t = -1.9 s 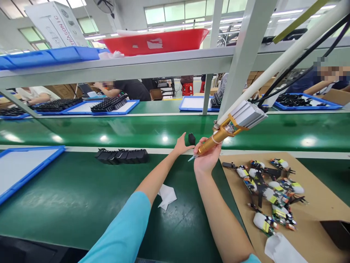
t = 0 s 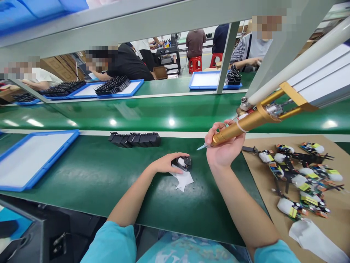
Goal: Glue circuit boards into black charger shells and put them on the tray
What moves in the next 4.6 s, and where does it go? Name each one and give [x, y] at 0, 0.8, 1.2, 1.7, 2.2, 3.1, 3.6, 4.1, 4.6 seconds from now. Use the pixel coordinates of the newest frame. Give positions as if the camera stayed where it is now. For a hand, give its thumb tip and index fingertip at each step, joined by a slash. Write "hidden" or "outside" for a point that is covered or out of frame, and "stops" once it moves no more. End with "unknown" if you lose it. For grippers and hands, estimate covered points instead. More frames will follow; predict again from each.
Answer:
gold glue dispenser: [258, 117] [255, 121] [256, 121] [255, 122] [256, 126] [257, 118] stops
black charger shell: [183, 162] [182, 156] [182, 156] [190, 158] [190, 159] [185, 154] [184, 157] [187, 158] [175, 152]
left hand: [184, 171]/[190, 157] [187, 161]/[184, 151] [187, 161]/[183, 150] [192, 165]/[192, 152] [194, 165]/[192, 152] [188, 153]/[191, 146] [186, 157]/[191, 149] [191, 161]/[192, 153] [173, 144]/[180, 142]
right hand: [244, 127]/[226, 123] [240, 138]/[218, 128] [239, 138]/[216, 126] [240, 141]/[219, 127] [240, 144]/[216, 128] [245, 133]/[224, 122] stops

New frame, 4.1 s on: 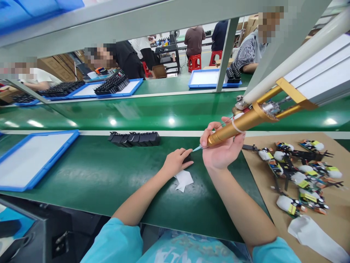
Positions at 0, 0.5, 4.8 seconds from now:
blue tray with white liner: [32, 157] [32, 157] [109, 197]
black charger shell: [186, 157] [174, 151] hidden
left hand: [191, 160]/[192, 152] [172, 143]/[180, 140] [117, 259]/[118, 253]

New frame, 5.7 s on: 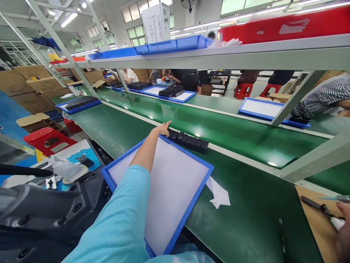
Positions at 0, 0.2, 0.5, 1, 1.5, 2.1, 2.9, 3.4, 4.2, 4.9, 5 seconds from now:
row of black chargers: [176, 136] [176, 136] [175, 136] [177, 136] [178, 136] [178, 138] [175, 137] [171, 136] [156, 141] [160, 142] [160, 142]
black charger shell: hidden [271, 151] [271, 151] [271, 151] [271, 151] [271, 151] [271, 151] [271, 151] [271, 151] [201, 129] [197, 127]
left hand: [168, 138]/[170, 122] [167, 134]/[167, 121] [170, 129]/[165, 123] [174, 125]/[168, 126] [175, 126]/[167, 126] [175, 125]/[167, 128] [173, 125]/[167, 130] [174, 123]/[167, 128] [158, 127]/[154, 134] [153, 134]/[157, 147] [153, 135]/[156, 148]

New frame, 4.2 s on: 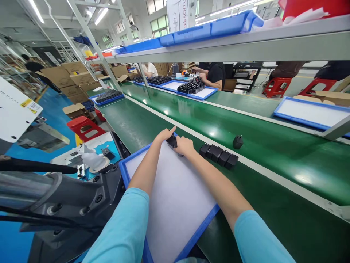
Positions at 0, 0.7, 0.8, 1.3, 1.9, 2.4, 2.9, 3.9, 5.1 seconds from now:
row of black chargers: [173, 142] [178, 144] [177, 144] [177, 142] [178, 126] stops
row of black chargers: [219, 156] [219, 156] [219, 156] [219, 156] [217, 153] [205, 153] [194, 162] [198, 160] [201, 142]
black charger shell: [238, 142] [223, 133] [221, 132] [256, 162] [261, 174] [264, 185] stops
left hand: [176, 126]/[170, 132] [170, 134]/[173, 148] [170, 135]/[172, 149] [179, 155]/[180, 157] [218, 147]/[207, 139] [209, 141]/[200, 137] [201, 153]/[191, 147] [194, 172]/[196, 170] [192, 144]/[195, 147]
right hand: [174, 148]/[177, 140] [215, 132]/[220, 126] [217, 133]/[221, 129] [252, 162]/[248, 155] [223, 164]/[228, 147] [214, 165]/[216, 150] [197, 178]/[202, 161] [202, 174]/[209, 155] unknown

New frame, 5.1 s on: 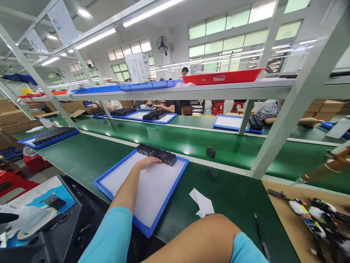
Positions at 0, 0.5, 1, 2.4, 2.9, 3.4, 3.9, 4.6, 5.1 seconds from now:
gold glue dispenser: [328, 166] [328, 166] [328, 166] hidden [275, 152] [274, 153] [270, 155] [272, 155] [273, 158]
black charger shell: [211, 153] [211, 153] [203, 146] [227, 184] [225, 183] [215, 184] [211, 177] [210, 178] [218, 183]
left hand: [159, 160]/[163, 162] [179, 149]/[177, 149] [203, 151]/[197, 144] [209, 186]/[207, 176] [212, 187]/[209, 178] [214, 196]/[210, 184] [211, 188]/[209, 177] [212, 188]/[210, 177] [220, 192]/[216, 179]

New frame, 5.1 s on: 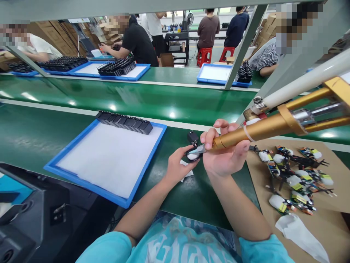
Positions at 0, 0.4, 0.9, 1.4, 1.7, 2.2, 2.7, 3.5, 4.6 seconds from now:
gold glue dispenser: [281, 123] [278, 120] [276, 112] [274, 111] [272, 113] [273, 113] [274, 112] [293, 114] [275, 114]
black charger shell: [194, 155] [192, 151] [188, 152] [189, 153] [185, 152] [178, 151] [151, 149] [129, 149] [129, 149]
black charger shell: outside outside outside outside outside outside outside outside [183, 151]
left hand: [197, 159]/[194, 146] [194, 158]/[192, 146] [191, 149]/[192, 143] [193, 153]/[195, 149] [195, 155]/[197, 147] [174, 141]/[185, 136] [155, 146]/[148, 133] [219, 122]/[216, 109] [181, 156]/[185, 139]
right hand: [246, 140]/[229, 130] [268, 135]/[235, 122] [268, 122]/[247, 116] [269, 120]/[249, 116] [268, 120]/[249, 115] [269, 120]/[250, 114] [272, 121]/[250, 115] [303, 122]/[273, 117] [268, 118]/[254, 115]

